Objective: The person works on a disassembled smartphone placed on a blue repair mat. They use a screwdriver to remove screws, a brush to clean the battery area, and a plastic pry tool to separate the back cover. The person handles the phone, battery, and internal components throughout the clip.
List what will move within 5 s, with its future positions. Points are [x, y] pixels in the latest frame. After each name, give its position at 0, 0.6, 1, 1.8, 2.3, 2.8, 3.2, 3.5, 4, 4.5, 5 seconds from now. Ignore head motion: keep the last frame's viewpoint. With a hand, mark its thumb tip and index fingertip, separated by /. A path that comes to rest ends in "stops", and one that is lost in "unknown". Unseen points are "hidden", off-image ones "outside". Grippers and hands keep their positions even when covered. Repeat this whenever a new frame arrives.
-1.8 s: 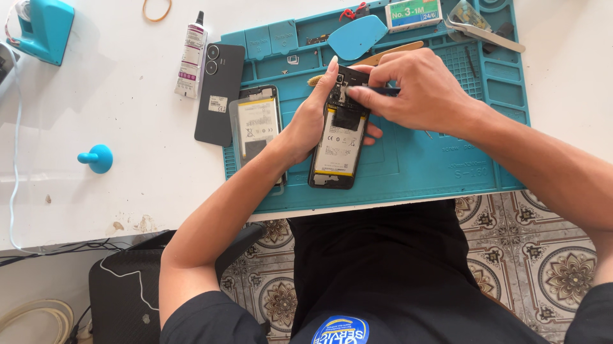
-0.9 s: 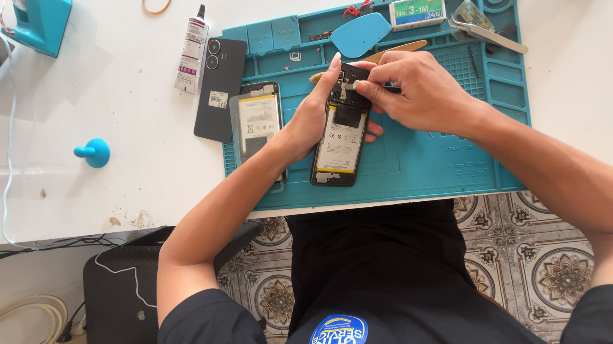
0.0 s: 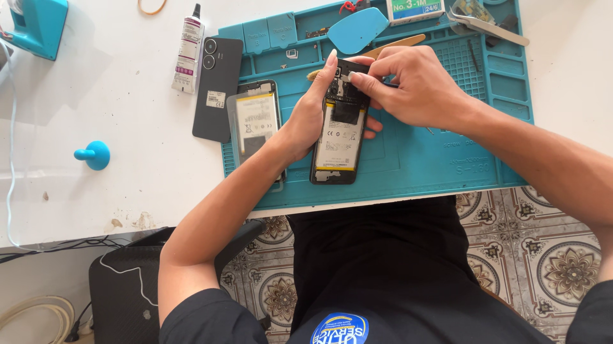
left hand: [327, 58]/[373, 79] [325, 57]/[373, 78] [326, 56]/[373, 84] [326, 57]/[373, 78] [327, 58]/[372, 82] [327, 56]/[372, 87] [317, 52]/[371, 71] [318, 53]/[371, 70] [318, 54]/[369, 64] stops

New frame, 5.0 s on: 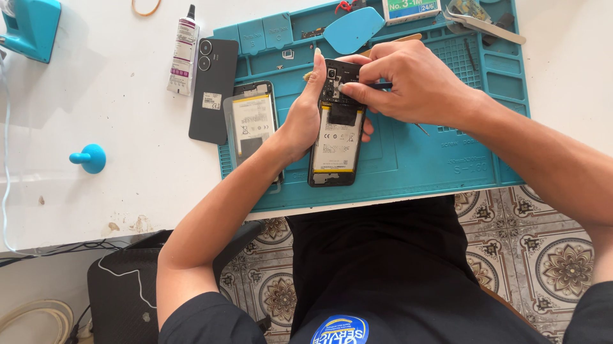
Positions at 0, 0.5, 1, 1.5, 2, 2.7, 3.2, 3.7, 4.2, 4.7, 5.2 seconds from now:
dark blue pry tool: [382, 86] [386, 86] [386, 87] [385, 85] [386, 86] [387, 86] [394, 7] [411, 49] [394, 36] [399, 40] [390, 42]
left hand: [315, 56]/[368, 67] [317, 57]/[369, 77] [316, 56]/[370, 65] [317, 56]/[370, 66] [315, 58]/[370, 66] [316, 57]/[370, 65] [315, 56]/[378, 61] [311, 54]/[379, 62] [303, 53]/[379, 57] [305, 54]/[375, 71] [307, 55]/[368, 75]
right hand: [347, 91]/[365, 94] [349, 92]/[372, 99] [352, 96]/[370, 97] [352, 91]/[374, 97] [354, 93]/[378, 100] [355, 92]/[377, 100] [395, 21]/[397, 47] [397, 13]/[398, 29] [394, 52]/[404, 49] [381, 52]/[376, 52] [377, 55]/[375, 54]

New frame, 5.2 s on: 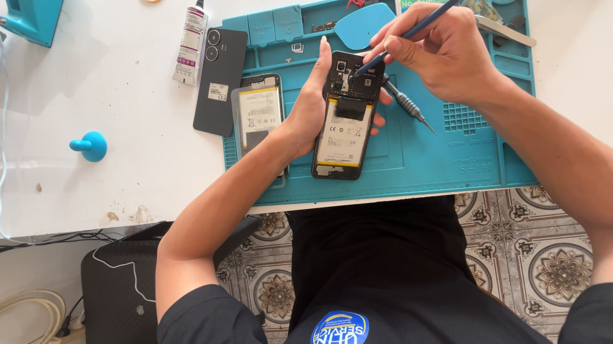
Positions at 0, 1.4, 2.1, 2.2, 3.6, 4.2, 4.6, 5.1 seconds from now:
left hand: [322, 47]/[381, 70] [334, 49]/[389, 72] [334, 50]/[387, 76] [335, 48]/[388, 80] [335, 53]/[387, 81] [333, 50]/[386, 80] [332, 52]/[383, 86] [334, 52]/[390, 81]
right hand: [393, 49]/[390, 47] [385, 49]/[385, 51] [385, 47]/[387, 50] [386, 45]/[391, 51] [389, 40]/[394, 39] [383, 54]/[387, 54] [381, 60]/[385, 59] [391, 42]/[393, 44]

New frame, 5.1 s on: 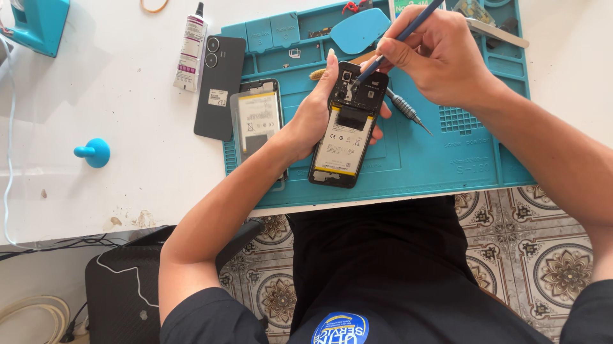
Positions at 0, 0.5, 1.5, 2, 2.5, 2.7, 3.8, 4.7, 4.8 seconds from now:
dark blue pry tool: [400, 37] [399, 40] [402, 34] [401, 35] [400, 37] [401, 36] [377, 50] [383, 51] [374, 62]
left hand: [329, 56]/[384, 83] [327, 58]/[381, 77] [326, 56]/[382, 85] [326, 56]/[382, 86] [328, 56]/[382, 89] [328, 56]/[383, 86] [335, 64]/[384, 89] [320, 60]/[389, 71] [321, 59]/[388, 73]
right hand: [384, 45]/[386, 48] [378, 55]/[383, 54] [383, 43]/[390, 46] [382, 44]/[390, 46] [382, 45]/[388, 42] [381, 45]/[388, 49] [351, 106]/[365, 61] [387, 45]/[393, 55] [375, 56]/[395, 63]

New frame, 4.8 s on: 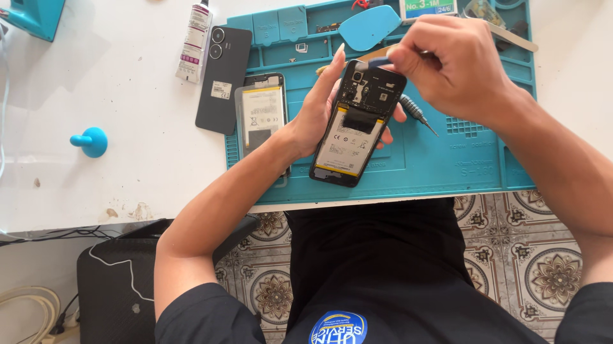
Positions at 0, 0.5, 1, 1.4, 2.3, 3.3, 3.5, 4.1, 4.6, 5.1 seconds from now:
dark blue pry tool: [388, 60] [399, 69] [407, 73] [416, 64] [413, 66] [412, 68] [412, 67] [415, 66] [414, 66] [416, 60]
left hand: [336, 54]/[401, 72] [328, 52]/[392, 74] [330, 50]/[392, 73] [332, 50]/[395, 69] [336, 53]/[394, 58] stops
right hand: [390, 54]/[409, 62] [377, 82]/[403, 69] [369, 79]/[398, 85] [383, 75]/[423, 76] [378, 75]/[408, 71] [375, 79]/[419, 83] [377, 75]/[409, 73] [379, 75]/[414, 73] [378, 74]/[415, 72] [380, 70]/[413, 66]

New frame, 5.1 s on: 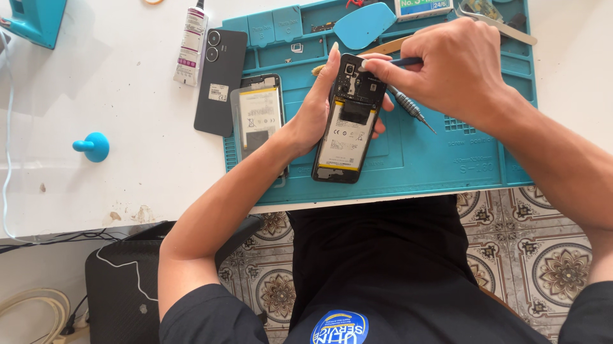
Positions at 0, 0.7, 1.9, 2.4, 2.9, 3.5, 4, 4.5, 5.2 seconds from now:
dark blue pry tool: [409, 61] [409, 65] [409, 64] [407, 66] [406, 67] [400, 77] stops
right hand: [373, 71]/[407, 67] [375, 76]/[411, 77] [374, 74]/[410, 72] [371, 77]/[410, 73] [369, 78]/[401, 72] [368, 88]/[405, 91] [366, 91]/[405, 89] [367, 90]/[404, 82] [366, 90]/[407, 84]

